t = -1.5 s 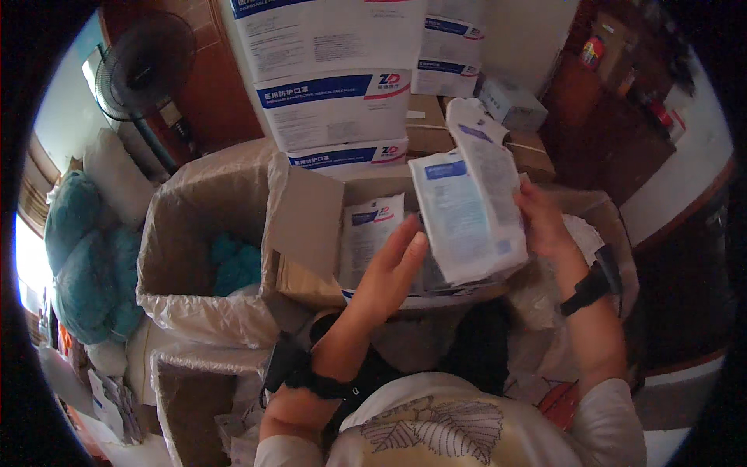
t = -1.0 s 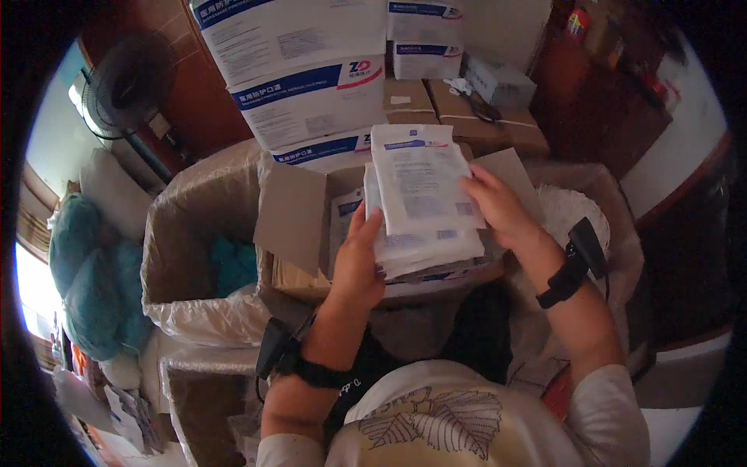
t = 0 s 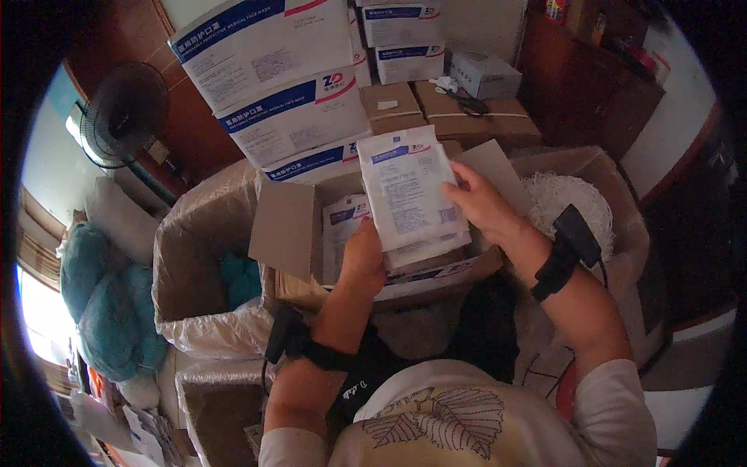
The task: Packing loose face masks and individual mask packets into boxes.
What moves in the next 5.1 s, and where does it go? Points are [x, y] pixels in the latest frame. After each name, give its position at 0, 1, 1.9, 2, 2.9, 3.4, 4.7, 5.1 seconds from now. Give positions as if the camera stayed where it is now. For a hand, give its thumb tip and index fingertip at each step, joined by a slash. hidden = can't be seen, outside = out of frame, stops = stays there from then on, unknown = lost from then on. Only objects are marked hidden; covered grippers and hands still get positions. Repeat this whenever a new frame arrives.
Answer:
stack of white mask packets: [413, 193] [393, 190] [344, 223] [341, 230] [336, 293] [358, 284] [390, 357] [389, 366]
left hand: [378, 212]/[396, 210] [370, 208]/[374, 202] [329, 264]/[319, 242] [326, 273]/[318, 251] [334, 325]/[329, 304] [337, 339]/[306, 309] [352, 361]/[333, 350] [338, 351]/[315, 325]
right hand: [444, 187]/[441, 167] [414, 230]/[409, 214] [420, 249]/[403, 239] [414, 262]/[401, 247] [406, 311]/[406, 292] [409, 297]/[398, 283] [423, 324]/[416, 313] [423, 334]/[409, 317]

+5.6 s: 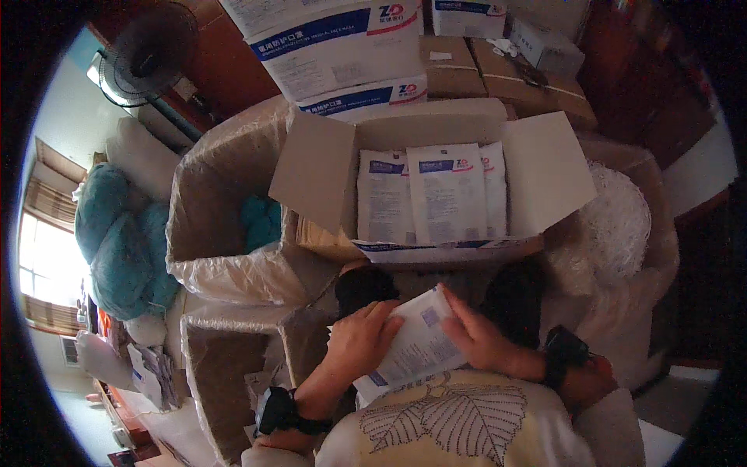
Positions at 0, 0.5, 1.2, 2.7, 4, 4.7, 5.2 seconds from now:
stack of white mask packets: [414, 341] [428, 351] [427, 356] [432, 364] [382, 346] [385, 349] [390, 351]
bunch of teal face masks: hidden hidden hidden hidden [403, 329] [404, 331] [462, 344]
left hand: [399, 322]/[393, 305] [420, 331]/[415, 317] [421, 332]/[416, 331] [431, 328]/[432, 334] [365, 315]/[362, 314] [370, 326]/[370, 323] [370, 334]/[369, 329]
right hand: [444, 324]/[444, 286] [437, 322]/[438, 302] [438, 337]/[457, 319] [453, 354]/[461, 345] [417, 332]/[412, 319] [423, 332]/[426, 321] [434, 310]/[437, 306]

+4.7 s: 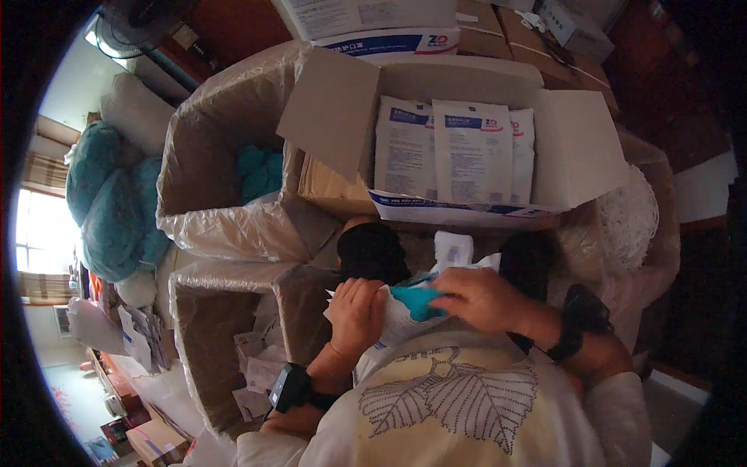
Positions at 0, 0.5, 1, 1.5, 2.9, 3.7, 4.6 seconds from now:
stack of white mask packets: [393, 318] [398, 320] [395, 324] [394, 328] [387, 330] [237, 340] hidden
bunch of teal face masks: [418, 300] [484, 320] [469, 328] [460, 338] [452, 332] [518, 229] [482, 268]
left hand: [379, 291]/[379, 288] [377, 300]/[377, 294] [377, 303]/[379, 297] [377, 303]/[379, 298] [378, 310]/[378, 303] [204, 347]/[202, 345] [435, 266]/[443, 238]
right hand: [440, 302]/[443, 290] [459, 280]/[459, 274] [428, 304]/[426, 295] [418, 308]/[415, 301] [406, 306]/[403, 289] [534, 187]/[518, 194] [529, 216]/[514, 226]

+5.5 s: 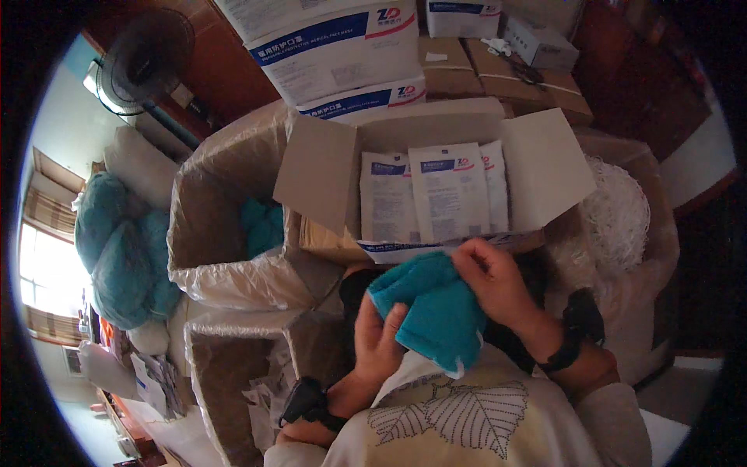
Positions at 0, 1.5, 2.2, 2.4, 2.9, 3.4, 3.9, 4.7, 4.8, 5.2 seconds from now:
bunch of teal face masks: [432, 306] [410, 280] [501, 201] [509, 216] [489, 196] [520, 116] [578, 66] [520, 100] [518, 97] [538, 131]
left hand: [400, 304]/[393, 274] [397, 304]/[387, 265] [348, 301]/[370, 285] [338, 279]/[317, 205] [443, 343]/[496, 207] [470, 313]/[478, 265] [450, 319]/[463, 278] [509, 315]/[526, 257] [503, 289]/[515, 271] [422, 315]/[421, 287]
right hand: [458, 256]/[458, 262] [434, 266]/[440, 243] [557, 196]/[540, 173] [573, 203]/[546, 173] [560, 168]/[514, 138] [583, 94]/[543, 85] [677, 68]/[627, 45] [589, 78]/[540, 60] [573, 74]/[539, 63] [565, 114]/[540, 116]

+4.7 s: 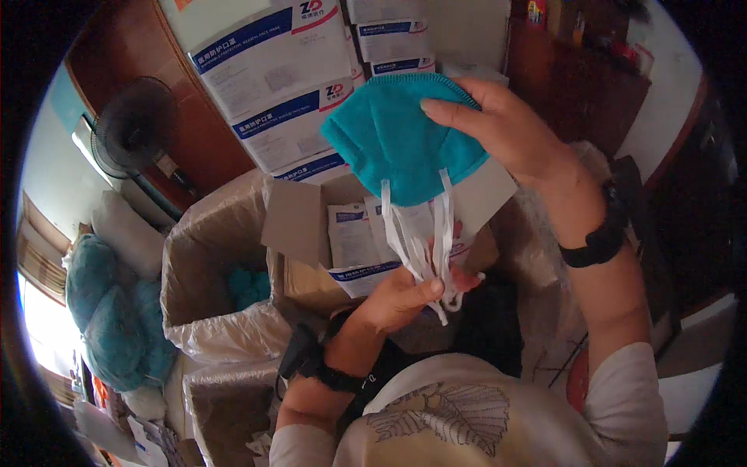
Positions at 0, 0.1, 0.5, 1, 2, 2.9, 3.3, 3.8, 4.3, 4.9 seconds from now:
bunch of teal face masks: [405, 137] [410, 135] [430, 153] [401, 302] [356, 295] [347, 294] [339, 285] [345, 292] [346, 294] [378, 327]
left hand: [440, 283]/[457, 249] [438, 273]/[453, 264] [372, 291]/[371, 276] [333, 320]/[360, 357] [292, 294]/[310, 300] [293, 300]/[307, 306] [313, 301]/[331, 300] [305, 309]/[319, 311] [315, 312]/[331, 305] [346, 345]/[362, 367]
right hand: [431, 108]/[412, 108] [433, 108]/[419, 109] [456, 136]/[443, 144] [441, 323]/[452, 327] [491, 307]/[490, 296] [473, 310]/[482, 298] [356, 320]/[347, 305] [356, 309]/[361, 306] [357, 327]/[349, 317] [390, 382]/[389, 381]

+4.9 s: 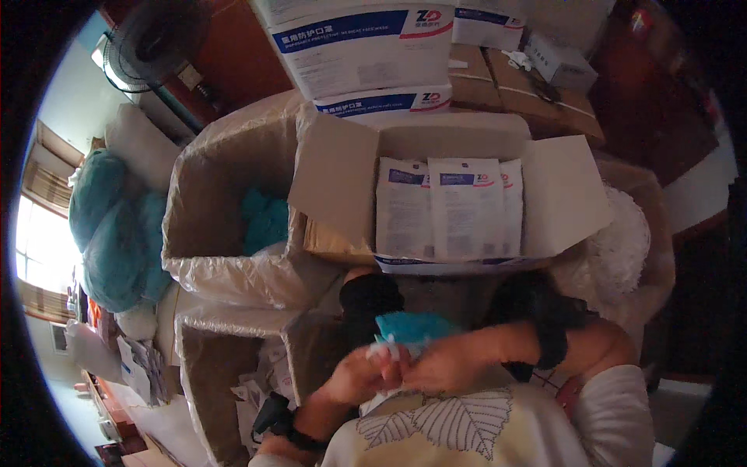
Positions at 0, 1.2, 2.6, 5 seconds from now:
bunch of teal face masks: [414, 330] [424, 365] [432, 367] [410, 295]
left hand: [375, 348]/[386, 373] [428, 403]/[414, 424] [442, 414]/[435, 435] [377, 299]/[392, 322]
right hand: [414, 397]/[411, 390] [502, 399]/[509, 392] [523, 405]/[523, 400] [413, 353]/[416, 357]

